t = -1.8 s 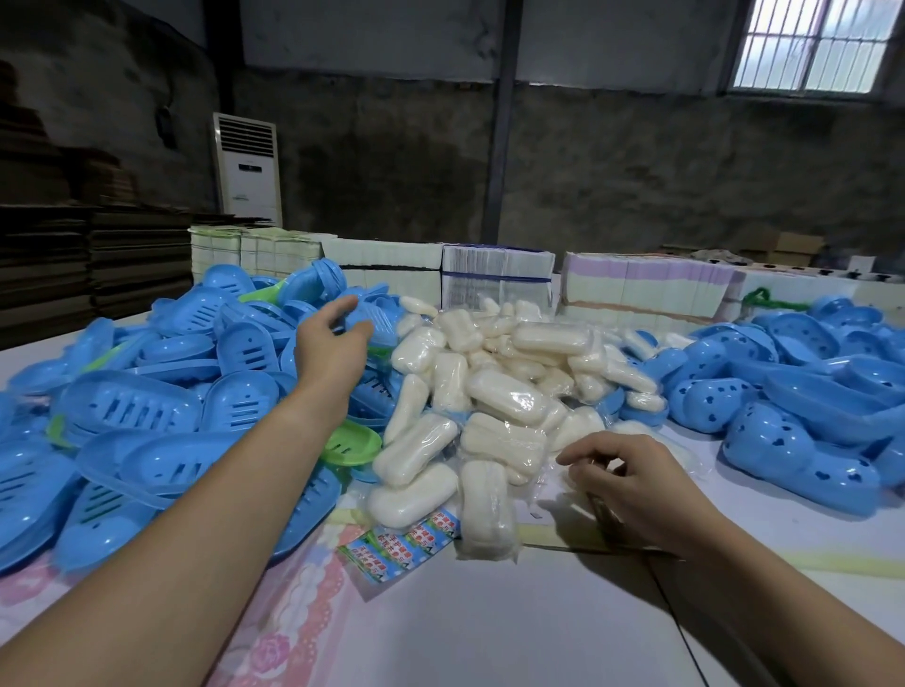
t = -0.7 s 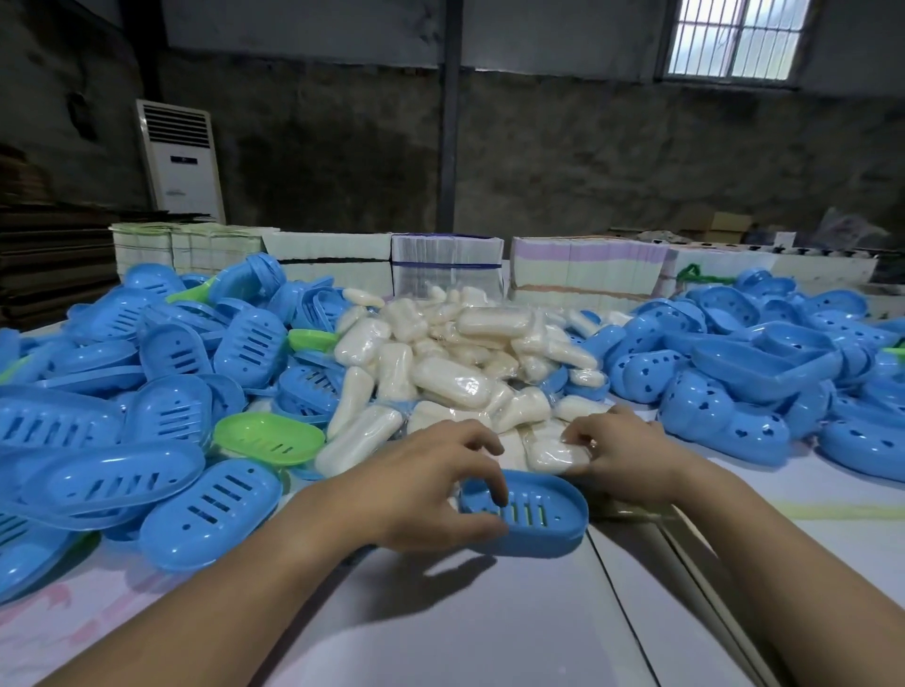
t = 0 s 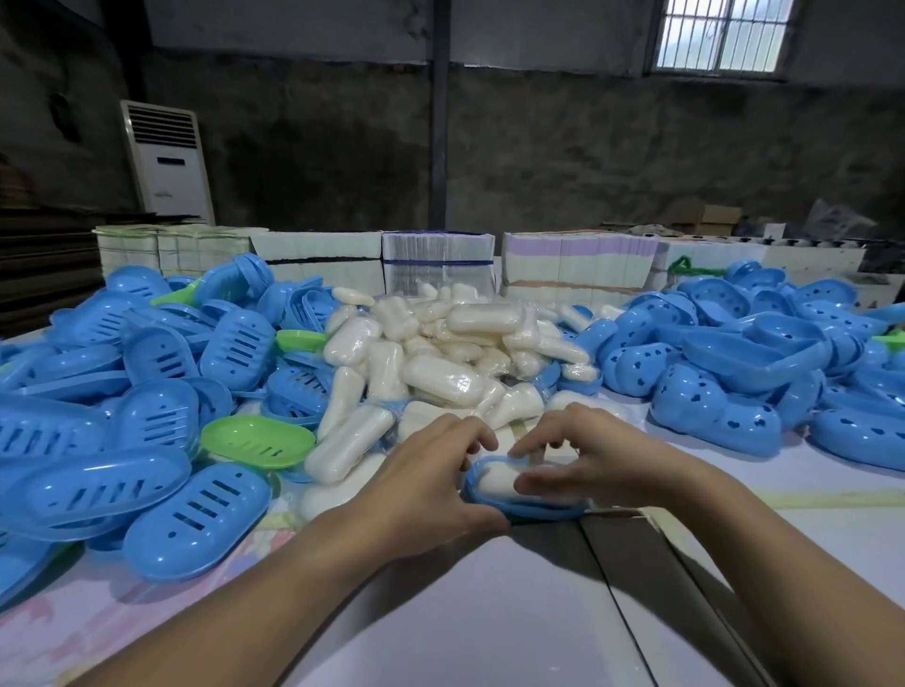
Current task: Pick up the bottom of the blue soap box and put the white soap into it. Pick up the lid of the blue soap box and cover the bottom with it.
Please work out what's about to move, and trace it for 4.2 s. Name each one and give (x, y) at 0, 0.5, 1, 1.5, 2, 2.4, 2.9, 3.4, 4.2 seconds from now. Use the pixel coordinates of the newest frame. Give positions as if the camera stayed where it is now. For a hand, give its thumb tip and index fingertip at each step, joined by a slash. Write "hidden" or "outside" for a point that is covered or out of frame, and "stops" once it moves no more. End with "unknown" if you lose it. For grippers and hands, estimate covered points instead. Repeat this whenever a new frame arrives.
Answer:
blue slotted soap box bottom: (523, 499) (523, 499) (518, 494) (528, 500) (529, 503) (503, 457) (484, 425) (486, 416) (486, 418)
wrapped white soap bar: (515, 480) (520, 480) (521, 478) (531, 488) (531, 494) (507, 447) (486, 415) hidden hidden
blue soap box lid with heart holes: (687, 398) (687, 398) (694, 398) (690, 401) (584, 389) (531, 410) (514, 409) (507, 407) (500, 410)
left hand: (513, 525)/(497, 454) (504, 489)/(498, 438) (506, 490)/(500, 457) (529, 531)/(506, 480) (532, 542)/(504, 479) (507, 485)/(476, 428) (492, 439)/(454, 379) (483, 404)/(468, 381) (482, 398)/(464, 375)
right hand: (514, 482)/(503, 455) (550, 489)/(553, 468) (655, 414)/(663, 374) (655, 393)/(640, 374) (627, 368)/(611, 337) (536, 408)/(524, 382) (511, 445)/(501, 383) (505, 439)/(497, 371) (502, 433)/(493, 370)

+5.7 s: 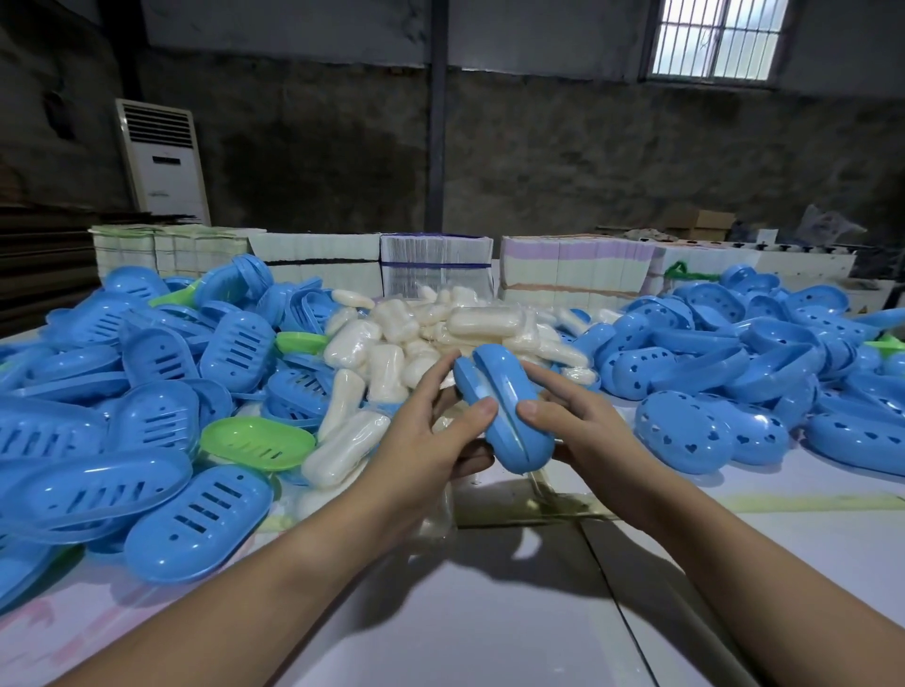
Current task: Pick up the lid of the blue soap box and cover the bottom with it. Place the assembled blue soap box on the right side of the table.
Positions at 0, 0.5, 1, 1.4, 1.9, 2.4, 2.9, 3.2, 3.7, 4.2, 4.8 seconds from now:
blue slotted soap box bottom: (489, 415) (483, 417) (484, 418) (483, 421) (569, 393) outside outside outside hidden hidden hidden
blue soap box lid with heart holes: (515, 405) (503, 409) (499, 413) (496, 415) (575, 378) outside outside outside hidden hidden hidden
left hand: (491, 404)/(472, 348) (493, 410)/(469, 359) (498, 402)/(475, 362) (495, 408)/(474, 357) (471, 378)/(470, 342) (450, 390)/(471, 385) (464, 422)/(485, 417) (470, 422)/(487, 417) (437, 426)/(456, 417) (284, 394)/(274, 360) (305, 401)/(303, 365)
right hand: (515, 407)/(503, 358) (509, 422)/(498, 367) (508, 421)/(498, 361) (500, 431)/(492, 365) (555, 412)/(555, 338) (893, 480)/outside outside (700, 390)/(695, 371) (511, 447)/(485, 423) (504, 462)/(499, 466) (502, 464)/(494, 467)

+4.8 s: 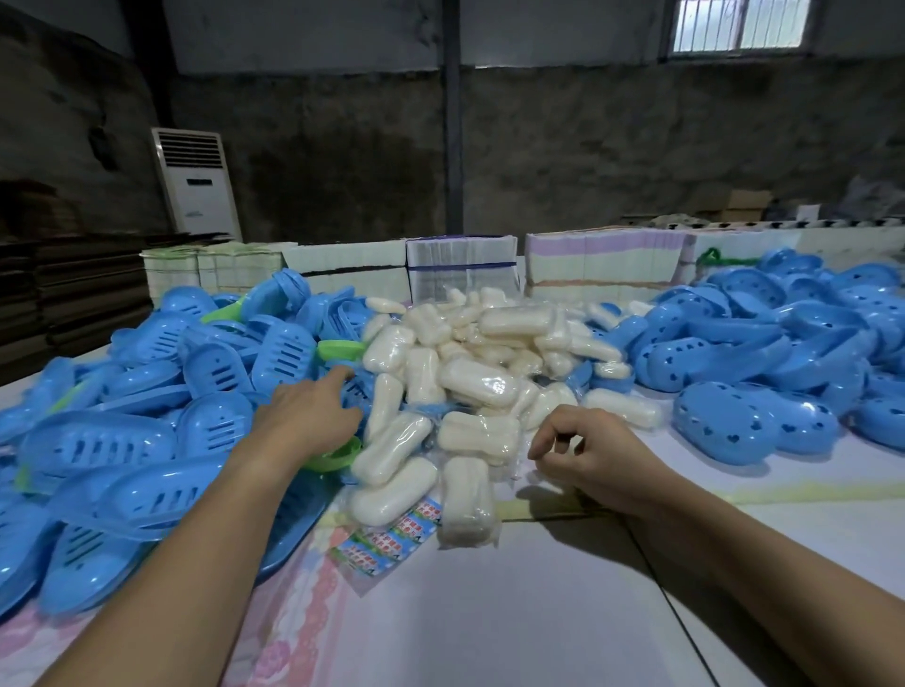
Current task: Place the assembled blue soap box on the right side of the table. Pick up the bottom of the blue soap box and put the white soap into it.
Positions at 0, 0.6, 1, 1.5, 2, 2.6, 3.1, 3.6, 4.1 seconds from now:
blue slotted soap box bottom: hidden hidden (343, 393) (477, 418) (523, 503) (542, 497) (555, 490) (555, 490) (537, 457)
wrapped white soap bar: (479, 435) (479, 435) (479, 435) (479, 435) (479, 435) (490, 432) (498, 394) (546, 470) (533, 442)
left hand: (349, 405)/(344, 371) (335, 376)/(347, 346) (361, 360)/(346, 336) (464, 440)/(500, 418) (484, 457)/(503, 419) (468, 440)/(493, 391) (505, 408)/(490, 386) (566, 517)/(541, 441) (543, 485)/(523, 410)
right hand: (542, 458)/(534, 462) (540, 459)/(527, 461) (539, 459)/(526, 461) (557, 435)/(541, 428) (522, 446)/(513, 411) (554, 479)/(521, 425) (569, 435)/(541, 412) (566, 448)/(560, 440) (556, 471)/(539, 429)

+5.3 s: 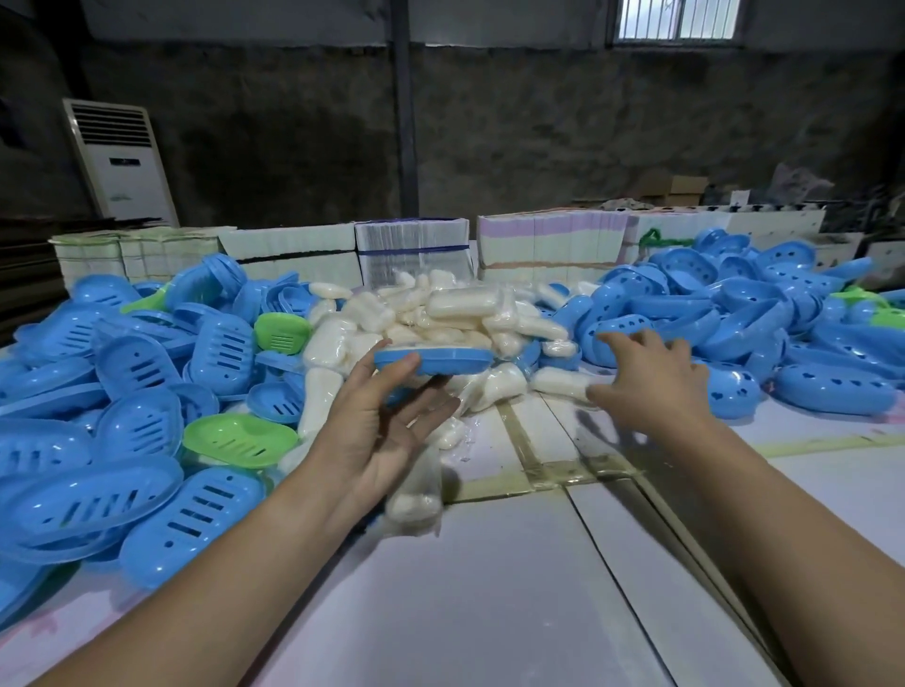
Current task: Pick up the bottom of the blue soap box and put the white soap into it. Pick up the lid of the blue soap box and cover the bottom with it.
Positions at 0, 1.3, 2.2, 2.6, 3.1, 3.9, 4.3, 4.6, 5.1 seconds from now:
blue slotted soap box bottom: (434, 361) (451, 377) (466, 401) (468, 403) (469, 406) (449, 396) (470, 389) (668, 407) outside
wrapped white soap bar: (436, 347) (455, 365) hidden hidden hidden hidden hidden hidden hidden
blue soap box lid with heart holes: (658, 380) (490, 377) (483, 394) (484, 397) (486, 399) (463, 389) (484, 381) (672, 396) outside
left hand: (423, 365)/(417, 345) (463, 382)/(436, 334) (471, 403)/(459, 363) (473, 406)/(464, 363) (476, 400)/(478, 355) (481, 422)/(475, 341) (473, 420)/(462, 325) (444, 377)/(443, 332) (454, 387)/(465, 360)
right hand: (593, 381)/(601, 335) (490, 402)/(488, 327) (487, 418)/(477, 347) (494, 423)/(477, 352) (494, 422)/(477, 356) (456, 432)/(467, 335) (478, 417)/(475, 322) (655, 413)/(660, 340) outside

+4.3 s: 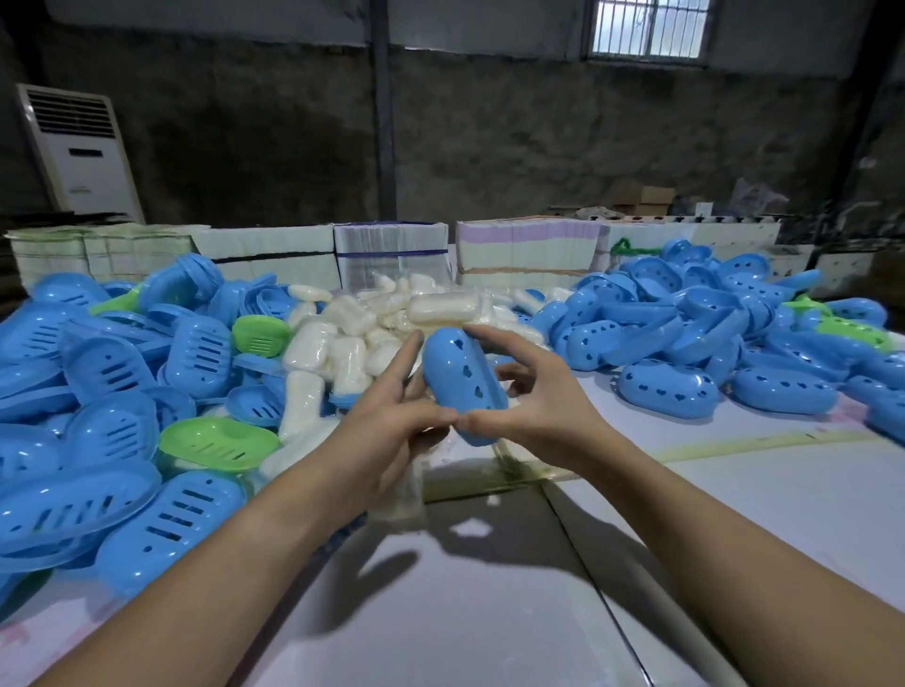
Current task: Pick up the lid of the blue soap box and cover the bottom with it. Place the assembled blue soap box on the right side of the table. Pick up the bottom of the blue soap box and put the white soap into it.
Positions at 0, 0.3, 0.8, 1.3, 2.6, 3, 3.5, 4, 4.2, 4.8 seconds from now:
blue slotted soap box bottom: (454, 391) (632, 408) (902, 441) hidden hidden hidden hidden hidden hidden hidden
blue soap box lid with heart holes: (467, 384) (641, 398) (904, 428) hidden hidden hidden hidden hidden hidden hidden
blue slotted soap box bottom: hidden hidden hidden hidden hidden (256, 393) (244, 339) (354, 371) (378, 370) (420, 387)
wrapped white soap bar: hidden hidden hidden hidden (536, 391) (536, 391) (530, 384) (533, 396) (520, 389) (452, 377)
left hand: (456, 421)/(445, 329) (427, 380)/(426, 336) (437, 389)/(447, 363) (415, 387)/(415, 368) (272, 402)/(252, 371) (230, 387)/(246, 365) (223, 329)/(192, 296) (380, 375)/(377, 358) (401, 374)/(413, 364) (405, 362)/(415, 341)
right hand: (460, 418)/(458, 327) (624, 414)/(630, 345) (870, 437)/(903, 430) outside (457, 442)/(455, 442) (452, 443)/(449, 439) (523, 385)/(520, 358) (523, 414)/(539, 370) (516, 382)/(528, 361) (465, 384)/(454, 366)

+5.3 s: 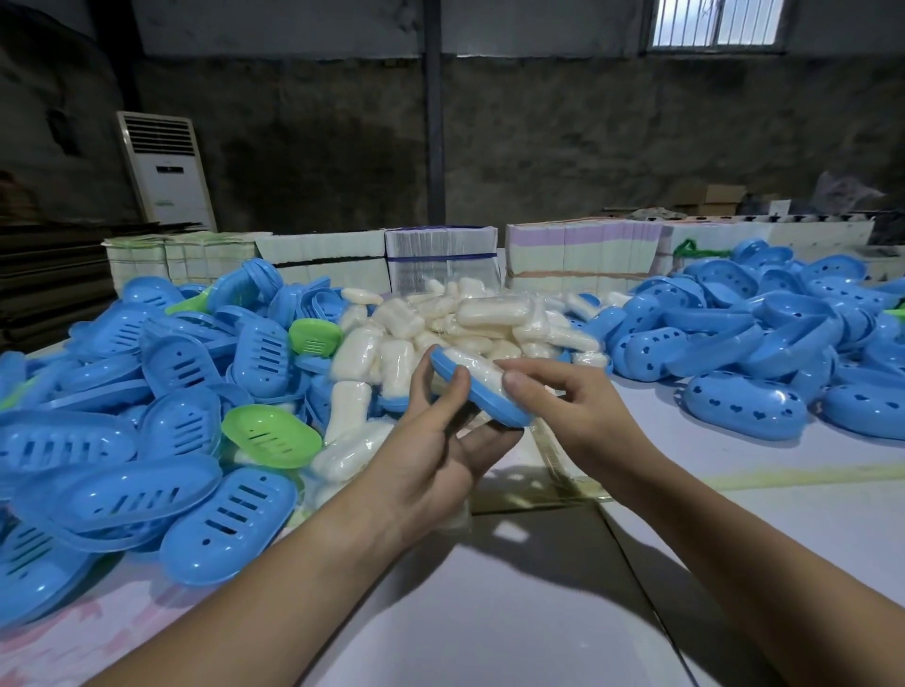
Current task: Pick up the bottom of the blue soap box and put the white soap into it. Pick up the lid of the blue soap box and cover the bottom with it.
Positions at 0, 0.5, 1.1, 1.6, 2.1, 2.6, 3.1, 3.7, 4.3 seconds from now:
blue slotted soap box bottom: (478, 392) (481, 387) (475, 387) (467, 388) (484, 394) (490, 403) (497, 411) (477, 394) (492, 397)
wrapped white soap bar: (484, 375) (490, 373) (487, 372) (480, 373) (496, 381) (501, 399) (494, 391) (486, 383) hidden
blue soap box lid with heart holes: hidden hidden (670, 368) (558, 351) (586, 380) (511, 369) (523, 401) (515, 393) (511, 392)
left hand: (476, 372)/(468, 340) (476, 366)/(472, 333) (462, 366)/(475, 342) (461, 365)/(466, 341) (468, 367)/(516, 367) (484, 378)/(494, 348) (499, 386)/(498, 350) (485, 380)/(469, 335) (499, 393)/(476, 339)
right hand: (505, 375)/(489, 362) (531, 359)/(516, 339) (703, 385)/(704, 378) (580, 347)/(598, 374) (620, 347)/(551, 345) (547, 371)/(524, 358) (518, 379)/(515, 344) (511, 411)/(503, 331) (508, 418)/(507, 333)

